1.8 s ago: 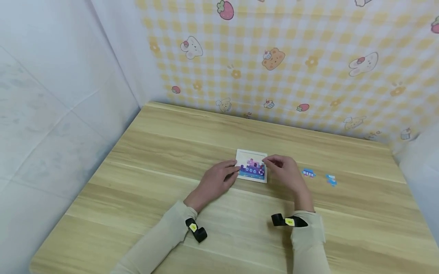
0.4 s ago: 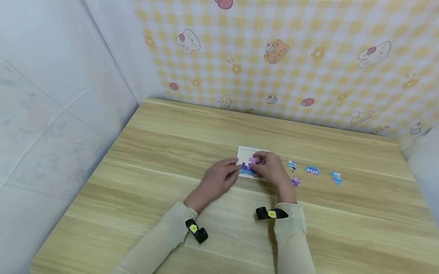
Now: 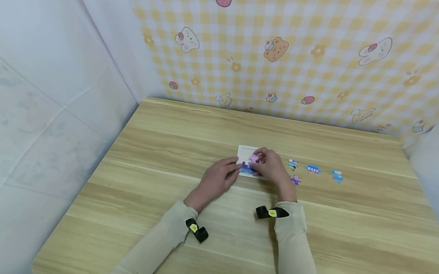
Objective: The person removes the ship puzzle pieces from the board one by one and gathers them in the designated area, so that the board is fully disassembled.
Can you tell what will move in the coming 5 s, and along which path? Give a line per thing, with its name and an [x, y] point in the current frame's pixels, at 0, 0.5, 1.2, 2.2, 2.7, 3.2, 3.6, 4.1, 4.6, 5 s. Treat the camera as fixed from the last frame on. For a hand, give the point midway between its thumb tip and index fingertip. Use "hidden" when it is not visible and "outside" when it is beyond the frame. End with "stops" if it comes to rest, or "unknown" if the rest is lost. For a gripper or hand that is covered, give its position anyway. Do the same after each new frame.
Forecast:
pink pig puzzle piece: [254, 160] [254, 159] [254, 159] [263, 159] [295, 169] [316, 185] stops
right hand: [250, 159] [251, 158] [253, 159] [264, 157] [299, 169] [319, 182] stops

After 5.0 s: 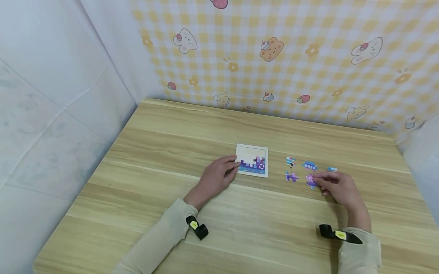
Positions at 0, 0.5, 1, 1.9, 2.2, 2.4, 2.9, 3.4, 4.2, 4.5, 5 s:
right hand: [314, 179] [315, 176] [293, 163] [257, 161] [256, 161] [256, 161] [257, 161] [259, 159] stops

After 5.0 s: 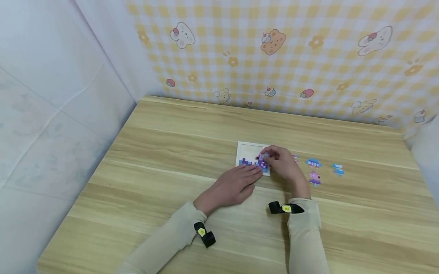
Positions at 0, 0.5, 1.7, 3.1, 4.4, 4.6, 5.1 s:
lilac and purple puzzle piece: [263, 158] [263, 157] [325, 169] [341, 187] [341, 188] [342, 188] [338, 188]
right hand: [262, 156] [262, 156] [329, 170] [343, 183] [345, 183] [345, 184] [327, 169]

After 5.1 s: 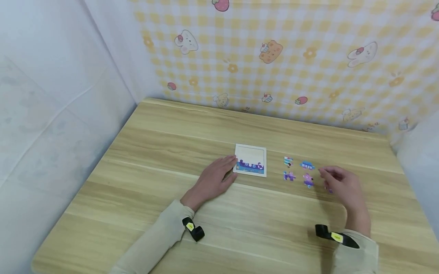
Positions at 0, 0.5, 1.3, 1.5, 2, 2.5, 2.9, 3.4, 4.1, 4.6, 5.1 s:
blue and purple corner puzzle piece: [241, 165] [241, 165] [240, 165] [241, 164] [241, 164] [241, 164] [241, 165] [251, 164] [288, 194] stops
right hand: [320, 171] [249, 158] [240, 165] [240, 166] [240, 165] [241, 163] [242, 164] [253, 163] [289, 193] stops

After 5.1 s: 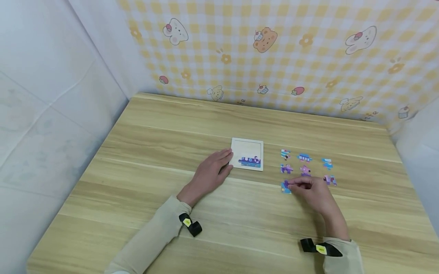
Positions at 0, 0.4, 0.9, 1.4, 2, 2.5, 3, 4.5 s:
right hand: [287, 186] [288, 187] [288, 187] [284, 180] [249, 155] [242, 161] [241, 162] [244, 160]

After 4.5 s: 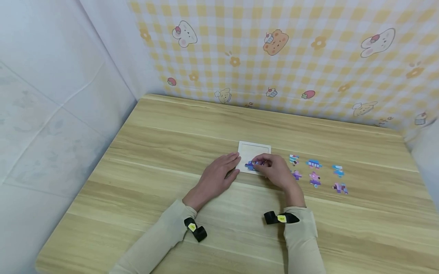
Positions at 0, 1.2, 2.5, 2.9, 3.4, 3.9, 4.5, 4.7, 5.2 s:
ship hull portholes puzzle piece: [253, 165] [310, 192] [316, 201] [316, 201] [316, 201] [321, 202] stops
right hand: [251, 165] [312, 189] [319, 199] [319, 199] [319, 199] [312, 193] [266, 165] [262, 164] [261, 167]

